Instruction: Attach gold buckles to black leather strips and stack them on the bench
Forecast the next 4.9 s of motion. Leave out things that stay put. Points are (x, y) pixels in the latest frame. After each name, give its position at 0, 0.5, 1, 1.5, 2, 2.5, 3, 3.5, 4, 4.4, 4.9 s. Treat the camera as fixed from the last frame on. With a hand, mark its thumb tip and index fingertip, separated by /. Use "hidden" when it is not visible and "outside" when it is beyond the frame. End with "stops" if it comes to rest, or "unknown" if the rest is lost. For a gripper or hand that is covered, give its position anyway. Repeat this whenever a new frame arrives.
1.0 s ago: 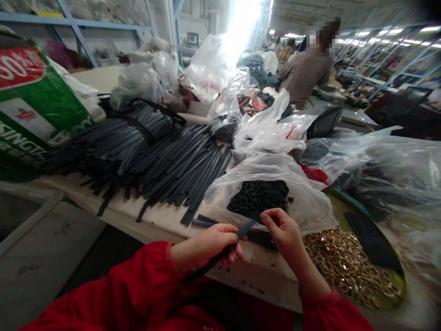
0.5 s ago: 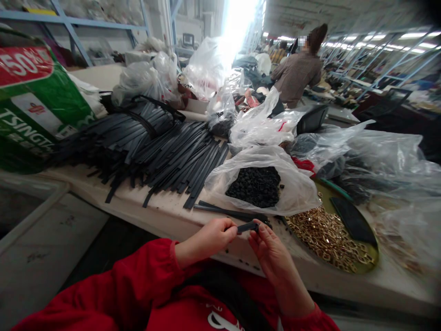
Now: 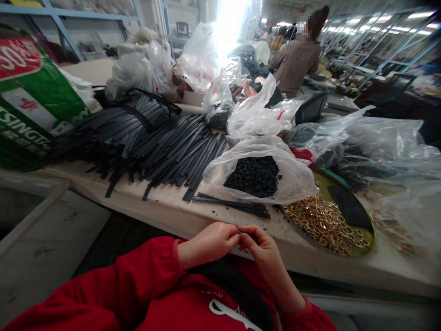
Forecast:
black leather strip: (227, 239) (243, 222) (236, 225) (236, 219) (229, 225) (232, 234) (239, 258) (234, 247) (235, 235) (235, 232) (235, 219)
gold buckle: hidden hidden hidden (255, 218) (243, 229) (244, 240) (260, 251) (238, 244) (239, 232) (237, 231) (235, 219)
left hand: (241, 238)/(238, 248) (246, 222)/(245, 222) (244, 222)/(250, 220) (247, 222)/(245, 228) (239, 231)/(239, 233) (244, 241)/(241, 247) (239, 261)/(234, 270) (249, 253)/(240, 257) (244, 237)/(235, 242) (245, 237)/(232, 239) (241, 225)/(230, 225)
right hand: (244, 234)/(242, 232) (258, 221)/(256, 216) (301, 204)/(300, 203) (260, 218)/(260, 215) (243, 232)/(244, 235) (246, 245)/(243, 234) (263, 255)/(264, 246) (247, 245)/(246, 251) (243, 235)/(245, 238) (240, 233)/(243, 237) (240, 220)/(241, 225)

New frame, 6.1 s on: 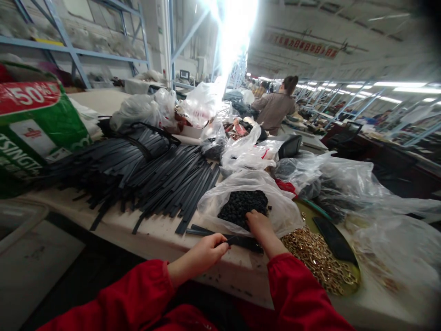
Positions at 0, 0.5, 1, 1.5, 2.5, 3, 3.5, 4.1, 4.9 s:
black leather strip: (219, 244) (220, 234) (221, 239) (221, 240) (229, 261) (231, 262) (231, 260) (230, 274) (234, 280)
gold buckle: hidden hidden hidden hidden hidden hidden (235, 257) (235, 272) (241, 276)
small black keeper loop: hidden (241, 232) (245, 239) (239, 240) (239, 259) (242, 260) (239, 261) (240, 274) hidden
left hand: (228, 245)/(228, 252) (236, 237)/(235, 244) (233, 248)/(233, 255) (228, 245)/(226, 251) (236, 262)/(233, 271) (238, 263)/(237, 273) (236, 262)/(238, 253) (235, 275)/(232, 278) (238, 281)/(239, 286)
right hand: (249, 221)/(246, 222) (244, 237)/(244, 235) (247, 245)/(248, 235) (242, 242)/(239, 234) (244, 259)/(242, 254) (245, 261)/(244, 259) (247, 260)/(240, 261) (248, 276)/(242, 270) (251, 282)/(243, 281)

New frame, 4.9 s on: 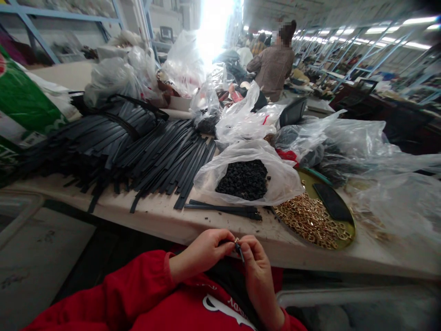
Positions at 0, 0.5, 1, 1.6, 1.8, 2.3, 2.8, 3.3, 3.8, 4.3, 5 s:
black leather strip: (231, 246) (230, 254) (227, 250) (227, 259) (226, 258) (227, 263) (227, 253) (231, 237) (229, 208) (225, 208) hidden
black leather strip: hidden hidden hidden hidden hidden hidden hidden hidden hidden (188, 175) (214, 209)
gold buckle: (237, 242) (238, 252) (243, 255) (249, 259) (249, 259) (251, 266) (249, 258) (250, 239) hidden hidden hidden
small black keeper loop: hidden hidden hidden (230, 258) (229, 258) (232, 263) (231, 253) (237, 237) hidden hidden hidden
left hand: (234, 246)/(235, 250) (235, 253)/(233, 255) (232, 255)/(236, 251) (230, 257)/(231, 259) (229, 262)/(231, 263) (233, 265)/(235, 261) (232, 258)/(224, 271) (234, 240)/(229, 254) (224, 205)/(222, 205) (183, 184)/(184, 186) (221, 195)/(226, 195)
right hand: (247, 246)/(239, 246) (242, 252)/(239, 257) (235, 248)/(237, 249) (234, 255)/(235, 260) (233, 259)/(234, 261) (236, 262)/(236, 261) (235, 254)/(234, 255) (240, 238)/(237, 233) (255, 210)/(258, 209) (257, 217)/(260, 210) (223, 214)/(223, 222)

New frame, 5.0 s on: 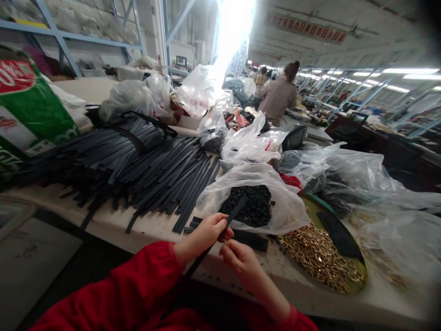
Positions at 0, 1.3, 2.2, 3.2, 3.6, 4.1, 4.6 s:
black leather strip: (218, 236) (229, 268) (226, 255) (224, 263) (230, 282) (227, 293) (222, 283)
small black keeper loop: hidden (259, 254) (249, 256) (250, 271) (251, 284) (239, 293) (236, 280)
left hand: (227, 221)/(231, 221) (227, 276)/(240, 269) (228, 258)/(230, 262) (244, 267)/(237, 272) (234, 286)/(231, 298) (237, 293)/(233, 310) (235, 283)/(228, 284)
right hand: (227, 243)/(227, 252) (262, 251)/(260, 242) (250, 258)/(253, 255) (252, 276)/(250, 273) (257, 292)/(250, 290) (246, 299)/(239, 293) (241, 282)/(236, 273)

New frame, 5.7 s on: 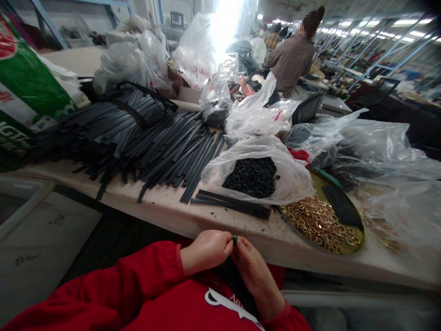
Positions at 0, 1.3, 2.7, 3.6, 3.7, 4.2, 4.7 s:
black leather strip: (229, 243) (243, 218) (230, 222) (228, 221) (230, 228) (231, 232) (233, 234)
gold buckle: hidden hidden (244, 228) (253, 221) (255, 221) (247, 226) (237, 230)
left hand: (234, 241)/(228, 251) (247, 218)/(241, 226) (243, 224)/(241, 229) (232, 223)/(230, 231) (232, 230)/(230, 238) (233, 234)/(236, 238) (239, 234)/(234, 238)
right hand: (240, 240)/(234, 243) (283, 202)/(282, 202) (247, 226)/(246, 225) (256, 225)/(258, 221) (257, 226)/(259, 221) (249, 230)/(250, 225) (247, 230)/(239, 235)

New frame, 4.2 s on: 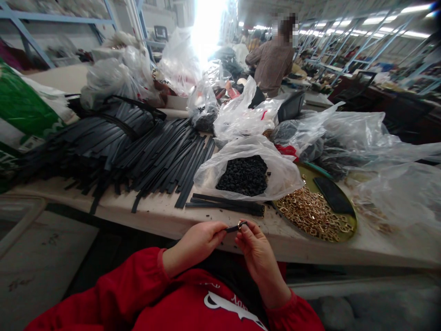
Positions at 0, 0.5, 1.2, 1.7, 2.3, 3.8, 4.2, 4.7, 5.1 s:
black leather strip: (225, 232) (227, 234) (229, 237) (229, 234) (221, 208) (218, 220) (205, 228) (213, 235) (214, 237)
gold buckle: (240, 224) (231, 230) (231, 233) (231, 232) hidden hidden hidden hidden hidden
small black keeper loop: hidden hidden hidden hidden (238, 183) (231, 217) (234, 218) (234, 230) (234, 233)
left hand: (226, 234)/(230, 238) (232, 233)/(228, 238) (233, 238)/(225, 241) (234, 238)/(227, 240) (228, 208)/(228, 214) (227, 220)/(225, 222) (224, 226)/(223, 229) (229, 232)/(226, 241) (232, 235)/(229, 243)
right hand: (241, 228)/(243, 224) (240, 228)/(233, 235) (233, 242)/(235, 235) (236, 238)/(238, 239) (242, 185)/(241, 186) (229, 219)/(231, 219) (233, 221)/(234, 219) (238, 229)/(238, 231) (238, 232)/(240, 235)

